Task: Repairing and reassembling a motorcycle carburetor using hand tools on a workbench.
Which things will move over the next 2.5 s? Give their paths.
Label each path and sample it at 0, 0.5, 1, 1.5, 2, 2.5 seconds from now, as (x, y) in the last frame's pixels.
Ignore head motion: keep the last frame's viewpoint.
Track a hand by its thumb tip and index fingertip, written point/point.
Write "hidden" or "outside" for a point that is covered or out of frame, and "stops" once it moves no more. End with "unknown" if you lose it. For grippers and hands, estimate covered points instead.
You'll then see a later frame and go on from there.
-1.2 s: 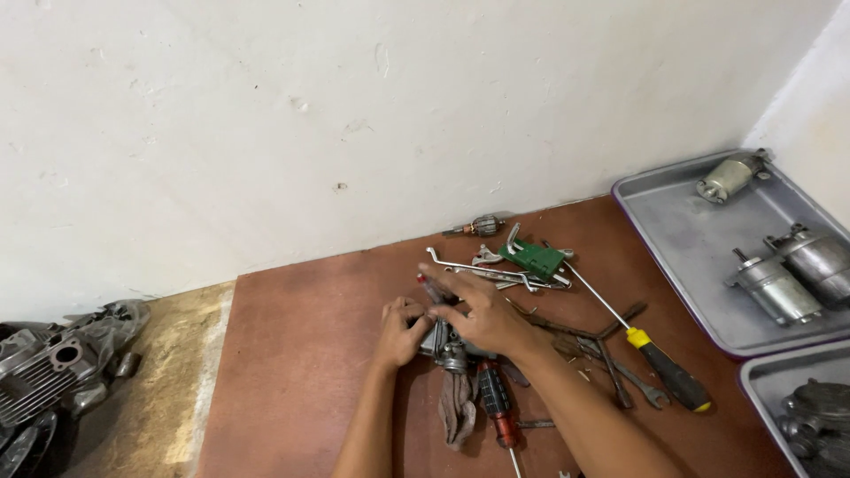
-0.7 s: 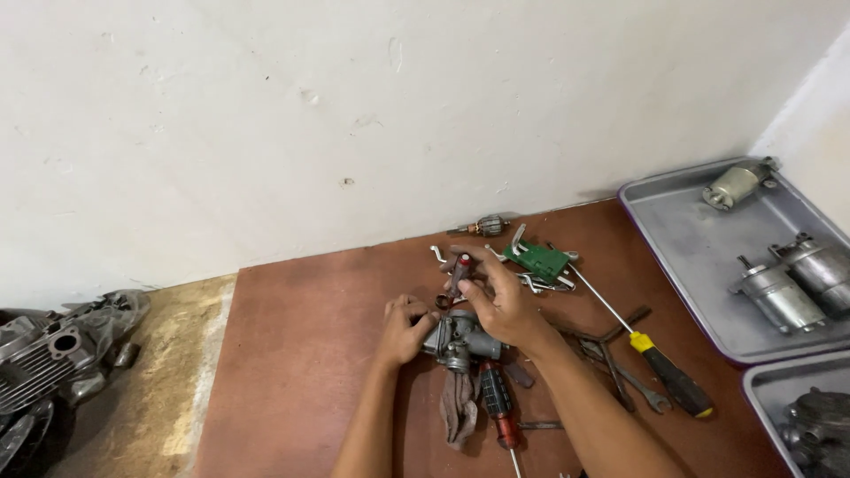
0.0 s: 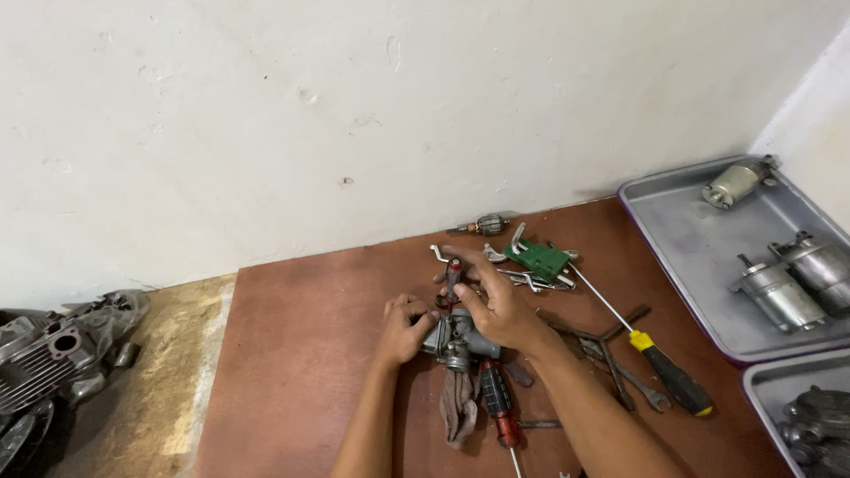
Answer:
left hand: (435, 313)/(424, 332) (437, 315)/(427, 332) (437, 314)/(426, 332) (437, 311)/(425, 331) (436, 311)/(426, 328) (441, 308)/(436, 320)
right hand: (453, 288)/(441, 252) (455, 286)/(431, 271) (449, 283)/(426, 265) (452, 287)/(440, 275) (446, 298)/(459, 280) (468, 271)/(469, 274)

